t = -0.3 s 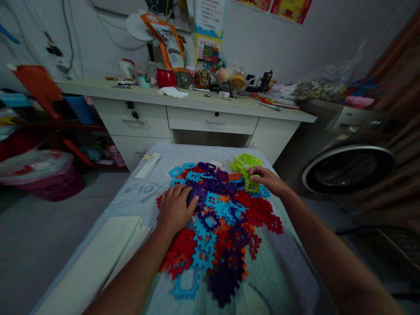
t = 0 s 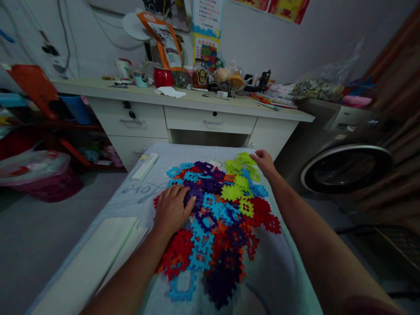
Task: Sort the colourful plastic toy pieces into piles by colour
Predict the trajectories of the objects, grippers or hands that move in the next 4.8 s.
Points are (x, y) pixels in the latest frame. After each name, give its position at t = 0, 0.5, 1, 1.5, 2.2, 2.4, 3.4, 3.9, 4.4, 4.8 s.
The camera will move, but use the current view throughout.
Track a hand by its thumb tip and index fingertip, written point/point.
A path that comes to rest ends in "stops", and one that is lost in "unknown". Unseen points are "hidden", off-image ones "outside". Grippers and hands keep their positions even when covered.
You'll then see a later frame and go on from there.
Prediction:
bunch of lime-green plastic toy pieces: (240, 178) (238, 183) (233, 181) (207, 206) (207, 206) (207, 206) (205, 211) (209, 214) (206, 214) (202, 219)
left hand: (193, 196)/(191, 190) (193, 197)/(191, 190) (194, 197)/(190, 190) (186, 192)/(189, 186) (192, 194)/(191, 192) (192, 194)/(191, 192) (186, 193)/(188, 189) (199, 205)/(194, 188) (192, 202)/(188, 188) (188, 197)/(185, 180)
right hand: (250, 155)/(252, 157) (238, 161)/(245, 155) (230, 175)/(228, 170) (224, 157)/(226, 162) (238, 162)/(238, 161) (236, 163)/(235, 163) (212, 193)/(200, 178) (240, 181)/(247, 169) (238, 184)/(232, 178) (205, 219)/(197, 212)

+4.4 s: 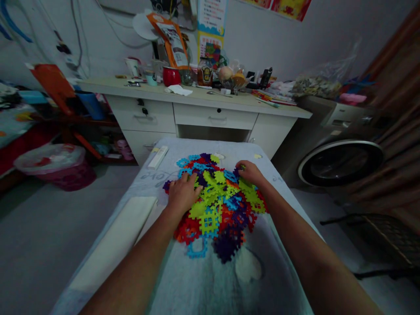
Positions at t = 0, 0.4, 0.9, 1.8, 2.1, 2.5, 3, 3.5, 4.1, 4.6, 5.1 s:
left hand: (201, 186)/(196, 175) (197, 182)/(194, 169) (211, 197)/(207, 183) (206, 207)/(201, 189) (204, 221)/(198, 192) (201, 200)/(198, 183) (226, 190)/(225, 181) (225, 166)/(218, 156) (215, 194)/(216, 183) (204, 225)/(202, 192) (210, 192)/(208, 173)
right hand: (240, 173)/(235, 168) (212, 199)/(205, 194) (226, 193)/(225, 183) (243, 196)/(243, 181) (220, 188)/(220, 178) (225, 193)/(224, 195) (255, 181)/(254, 177) (249, 181)/(249, 177) (248, 180)/(249, 174) (218, 202)/(214, 187) (233, 187)/(231, 182)

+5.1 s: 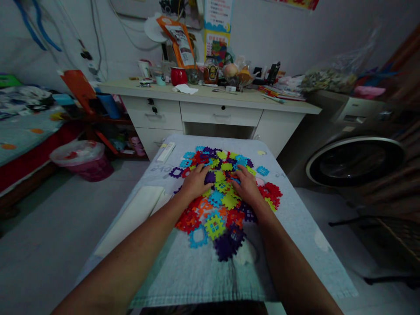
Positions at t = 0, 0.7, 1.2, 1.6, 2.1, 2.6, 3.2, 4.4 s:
left hand: (212, 185)/(211, 167) (198, 221)/(194, 189) (201, 213)/(196, 185) (204, 226)/(200, 186) (213, 200)/(209, 181) (214, 179)/(207, 160) (212, 189)/(219, 186) (207, 169)/(206, 163)
right hand: (234, 181)/(232, 176) (224, 163)/(229, 158) (225, 196)/(226, 170) (226, 200)/(228, 176) (225, 170)/(222, 162) (261, 186)/(266, 179) (241, 188)/(239, 180) (237, 166)/(236, 160)

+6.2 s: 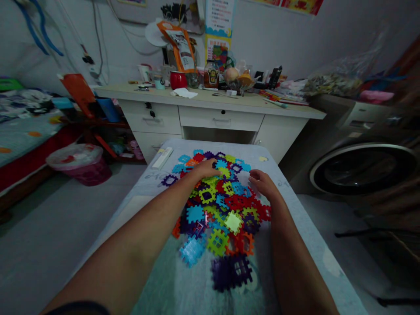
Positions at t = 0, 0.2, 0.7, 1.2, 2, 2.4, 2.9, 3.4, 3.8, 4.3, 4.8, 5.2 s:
pile of mixed-colour plastic toy pieces: (220, 208) (220, 207) (220, 206) (219, 205) (216, 201) (216, 197) (217, 198) (216, 201) (216, 200) (216, 194) (213, 186) (213, 191)
left hand: (220, 173)/(216, 162) (226, 177)/(225, 166) (200, 166)/(200, 162) (206, 174)/(205, 167) (197, 244)/(199, 199) (208, 220)/(204, 189) (216, 202)/(213, 181) (212, 178)/(204, 159) (192, 274)/(195, 211) (207, 234)/(205, 200) (206, 201)/(203, 186) (209, 184)/(203, 168)
right hand: (249, 179)/(247, 173) (246, 182)/(244, 174) (239, 180)/(236, 172) (240, 183)/(237, 176) (245, 234)/(246, 197) (241, 214)/(240, 187) (231, 194)/(229, 180) unknown

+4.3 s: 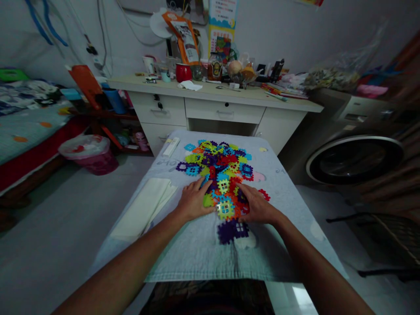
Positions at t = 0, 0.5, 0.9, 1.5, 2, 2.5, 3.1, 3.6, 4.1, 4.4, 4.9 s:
pile of mixed-colour plastic toy pieces: (222, 178) (219, 171) (219, 175) (219, 172) (219, 167) (221, 169) (219, 169) (218, 168) (217, 167) stops
left hand: (214, 209)/(212, 182) (213, 182)/(210, 170) (216, 168)/(210, 155) (215, 224)/(210, 186) (220, 190)/(217, 169) (222, 157)/(211, 136) (228, 234)/(231, 202) (223, 200)/(218, 180) (231, 197)/(226, 178) (233, 196)/(228, 178) (233, 200)/(233, 181)
right hand: (239, 221)/(236, 185) (238, 185)/(236, 175) (232, 161)/(232, 156) (240, 216)/(246, 182) (227, 187)/(224, 173) (233, 155)/(237, 146) (239, 216)/(241, 186) (233, 178)/(239, 166) (236, 176)/(235, 171) (230, 182)/(229, 171) (234, 182)/(230, 173)

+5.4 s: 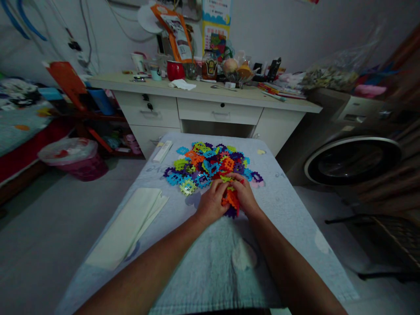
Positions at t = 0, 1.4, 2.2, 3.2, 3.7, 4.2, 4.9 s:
pile of mixed-colour plastic toy pieces: (212, 171) (214, 172) (210, 190) (208, 191) (210, 193) (208, 196) (217, 196)
left hand: (227, 202)/(230, 184) (192, 169)/(185, 162) (187, 163)/(189, 159) (192, 165)/(190, 160) (188, 162)/(187, 159) (178, 160)/(179, 157) (191, 164)/(194, 164)
right hand: (231, 182)/(226, 176) (228, 163)/(231, 160) (202, 169)/(200, 171) (199, 154)/(200, 148) (196, 153)/(198, 156) unknown

